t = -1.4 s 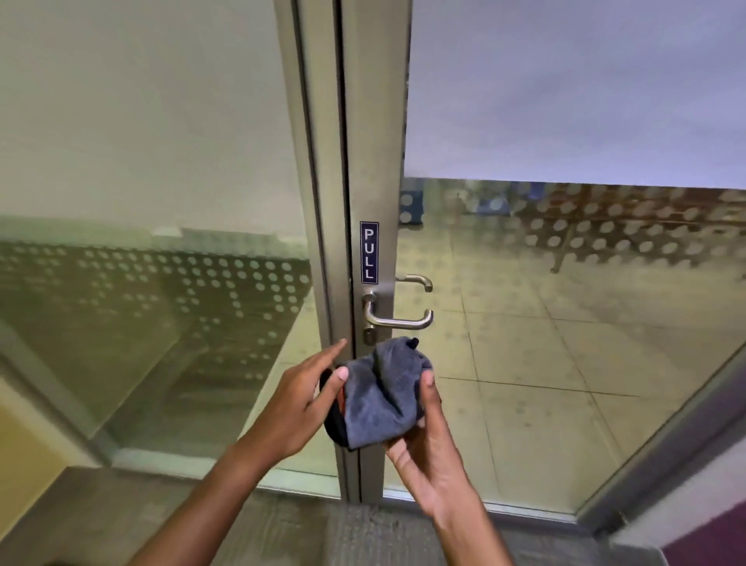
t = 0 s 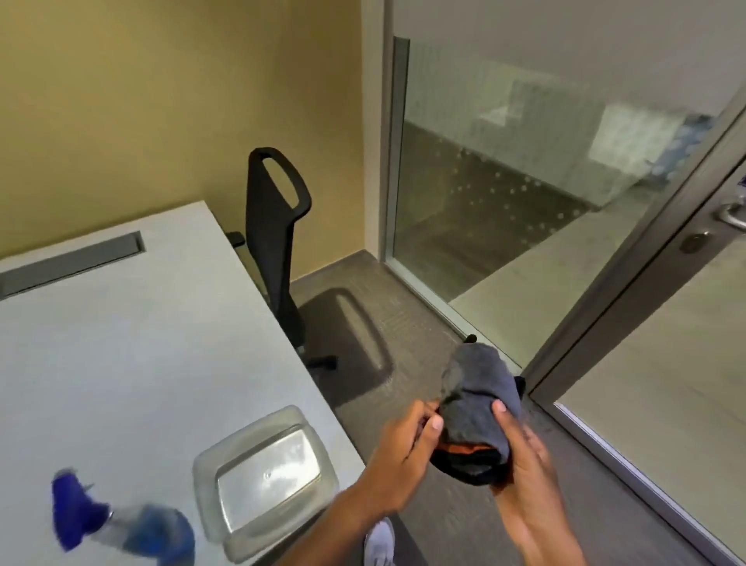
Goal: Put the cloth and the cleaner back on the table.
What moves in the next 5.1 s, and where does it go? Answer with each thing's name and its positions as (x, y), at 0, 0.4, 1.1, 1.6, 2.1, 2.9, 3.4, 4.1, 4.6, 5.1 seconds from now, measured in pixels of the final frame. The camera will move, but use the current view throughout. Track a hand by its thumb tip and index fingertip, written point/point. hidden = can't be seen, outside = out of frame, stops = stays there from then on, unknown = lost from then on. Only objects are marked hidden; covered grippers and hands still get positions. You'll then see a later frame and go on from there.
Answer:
gray cloth with black and orange trim: (476, 411) (358, 537) (211, 466) (227, 451) (261, 458) (239, 471) (109, 518) stops
blue spray cleaner bottle: (122, 525) (122, 525) (122, 525) (122, 525) (122, 525) (122, 525) (122, 525) (166, 426) (216, 479) (217, 481)
left hand: (443, 415)/(441, 438) (328, 519)/(342, 492) (190, 537)/(172, 519) (201, 522)/(205, 530) (203, 527)/(211, 532) (203, 534)/(209, 536) outside (200, 537)/(204, 544) (198, 530)/(206, 536) (197, 530)/(205, 537)
right hand: (491, 409)/(478, 399) (387, 498)/(381, 480) (249, 450)/(271, 434) (253, 484)/(258, 461) (263, 480)/(281, 450) (247, 467)/(261, 444) (55, 564)/(100, 498) (128, 434)/(147, 409) (187, 476)/(209, 454) (187, 479)/(209, 454)

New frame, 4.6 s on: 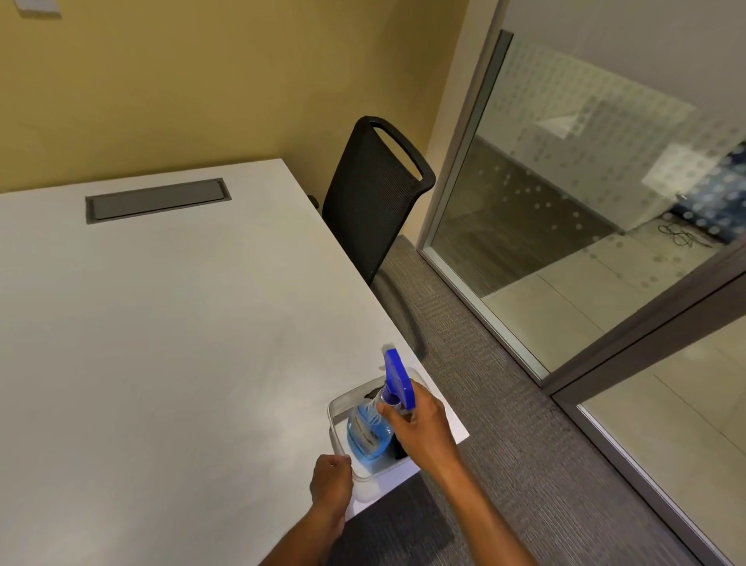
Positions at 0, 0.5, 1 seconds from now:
right hand: (379, 404)/(390, 388) (369, 408)/(380, 389) (363, 413)/(379, 395)

